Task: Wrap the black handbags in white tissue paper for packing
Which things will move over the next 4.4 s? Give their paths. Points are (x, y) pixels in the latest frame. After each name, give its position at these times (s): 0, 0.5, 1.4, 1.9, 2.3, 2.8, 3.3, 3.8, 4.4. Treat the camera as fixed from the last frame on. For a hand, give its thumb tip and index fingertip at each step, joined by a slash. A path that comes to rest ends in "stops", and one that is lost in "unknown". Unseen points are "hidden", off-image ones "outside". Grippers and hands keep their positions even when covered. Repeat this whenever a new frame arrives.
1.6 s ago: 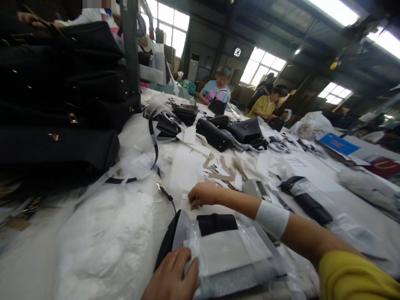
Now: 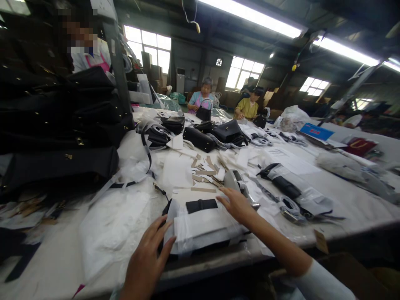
black leather shoulder strap: (149, 153) (149, 153) (149, 153) (150, 156) (149, 152) (158, 121) (212, 137) (180, 210) (160, 227)
left hand: (171, 237)/(171, 223) (163, 225)/(155, 207) (143, 253)/(143, 230) (155, 163)/(151, 163) (155, 151)/(153, 151) (155, 84)/(157, 77) (184, 79)/(189, 72) (128, 154)/(134, 148) (94, 164)/(107, 160)
right hand: (216, 198)/(215, 191) (235, 201)/(235, 193) (242, 215)/(238, 200) (250, 202)/(235, 198) unknown

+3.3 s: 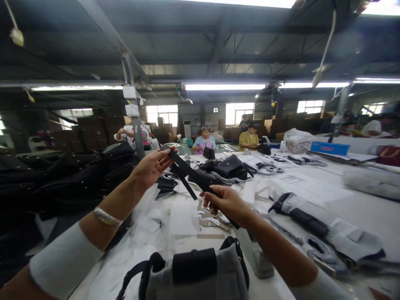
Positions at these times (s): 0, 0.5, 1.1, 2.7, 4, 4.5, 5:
black leather shoulder strap: (199, 181) (176, 259) (156, 280) (194, 277) outside outside (220, 284)
left hand: (169, 152)/(171, 148) (136, 206)/(140, 200) (112, 217)/(121, 213) (115, 209)/(125, 208) outside outside (233, 297)/(233, 258)
right hand: (202, 193)/(200, 198) outside outside outside (236, 270)/(236, 280) (271, 257)/(272, 259) (237, 275)/(237, 280)

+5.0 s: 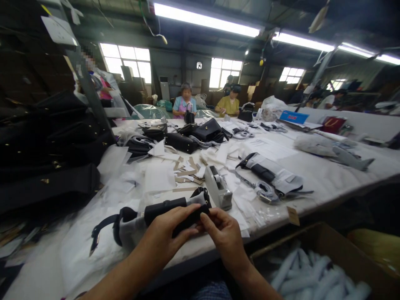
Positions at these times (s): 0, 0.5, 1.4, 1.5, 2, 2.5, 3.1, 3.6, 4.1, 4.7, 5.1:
black handbag wrapped in white tissue: (161, 218) (182, 216) (173, 217) (174, 217) (173, 217) (174, 222) (182, 225) (184, 223) (183, 223) (169, 226) (169, 226)
black leather shoulder strap: (184, 223) (163, 231) (169, 214) (170, 214) (174, 217) (181, 229) (182, 235) (178, 234) (184, 232) (182, 244) (183, 248)
left hand: (195, 230)/(199, 204) (200, 192)/(202, 184) (206, 190)/(207, 190) (208, 190)/(210, 190) (207, 195)/(208, 193) (206, 202)/(211, 195) (207, 202)/(208, 197) (206, 203)/(207, 197) (206, 200)/(206, 193) (203, 202)/(195, 196) (203, 199)/(194, 196)
right hand: (200, 215)/(200, 218) (212, 196)/(210, 188) (206, 197)/(205, 188) (205, 197)/(206, 188) (206, 196)/(208, 187) (210, 199)/(209, 187) (216, 203)/(213, 193) (239, 218)/(231, 216) (212, 201)/(210, 199) (204, 203)/(203, 203) (205, 202)/(204, 203)

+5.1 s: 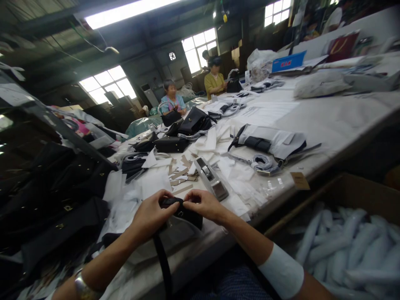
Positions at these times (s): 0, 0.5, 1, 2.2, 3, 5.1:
black leather shoulder strap: (162, 260) (164, 257) (163, 255) (161, 251) (160, 245) (151, 215)
left hand: (179, 203)/(173, 201) (179, 201)/(174, 199) (180, 207)/(177, 199) (178, 209)/(178, 205) (176, 209)/(178, 205) (105, 252)/(111, 267)
right hand: (183, 204)/(185, 204) (184, 206)/(186, 202) (182, 209)/(184, 207) (181, 211)/(183, 208) (180, 208)/(184, 207) outside

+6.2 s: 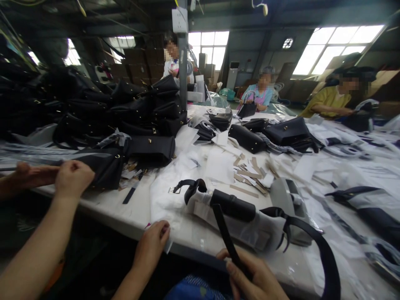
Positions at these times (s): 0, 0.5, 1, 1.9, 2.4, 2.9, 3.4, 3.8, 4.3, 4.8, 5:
black leather shoulder strap: (329, 260) (319, 272) (298, 276) (296, 277) (298, 273) (301, 283) (312, 280) (319, 278) stops
long translucent strap sleeve: (169, 243) (168, 245) (172, 249) (176, 249) (177, 233) (178, 256) (173, 237) (173, 220) (177, 224) (174, 219) (172, 221)
left hand: (168, 228)/(170, 227) (168, 234)/(169, 231) (174, 254)/(170, 248) (165, 221)/(169, 212) (156, 218)/(161, 215) (166, 251)/(190, 247) (168, 214)/(169, 206) (170, 209)/(172, 203) (184, 219)/(188, 210) (175, 208)/(176, 205) (175, 209)/(177, 205)
right hand: (225, 261)/(215, 261) (205, 261)/(200, 264) (184, 262)/(178, 265) (185, 280)/(184, 277) (185, 243)/(184, 240) (181, 259)/(178, 250) (203, 264)/(193, 252) (197, 274)/(189, 268) (203, 254)/(194, 248) (203, 266)/(194, 260) (202, 261)/(194, 258)

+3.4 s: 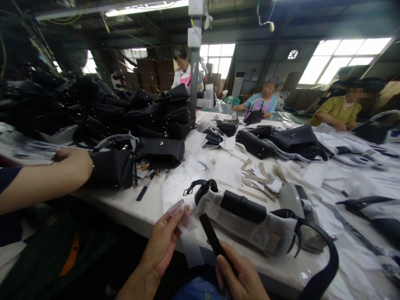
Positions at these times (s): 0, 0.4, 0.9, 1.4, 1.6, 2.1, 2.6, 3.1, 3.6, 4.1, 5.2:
black leather shoulder strap: (325, 275) (332, 275) (333, 276) (334, 274) (334, 276) (332, 278) (341, 283) (318, 247) (324, 168) (366, 179) (291, 139)
long translucent strap sleeve: (188, 232) (187, 215) (192, 219) (188, 215) (187, 216) (186, 216) (201, 216) (198, 137) (225, 107) (291, 128) (307, 164)
left hand: (183, 210)/(182, 203) (184, 205)/(186, 199) (199, 215)/(201, 206) (189, 204)/(190, 202) (189, 205)/(191, 202) (187, 205)/(190, 201) (204, 208)/(205, 205) (230, 158)/(228, 153) (292, 116)/(279, 122) (262, 155)/(258, 151) (183, 133)/(184, 130)
right hand: (218, 256)/(206, 247) (212, 266)/(202, 262) (217, 248)/(207, 244) (218, 258)/(208, 255) (216, 254)/(207, 253) (216, 252)/(206, 255) (212, 239)/(207, 247) (240, 186)/(234, 147) (270, 123)/(260, 112) (299, 120)/(302, 144) (306, 145)/(298, 131)

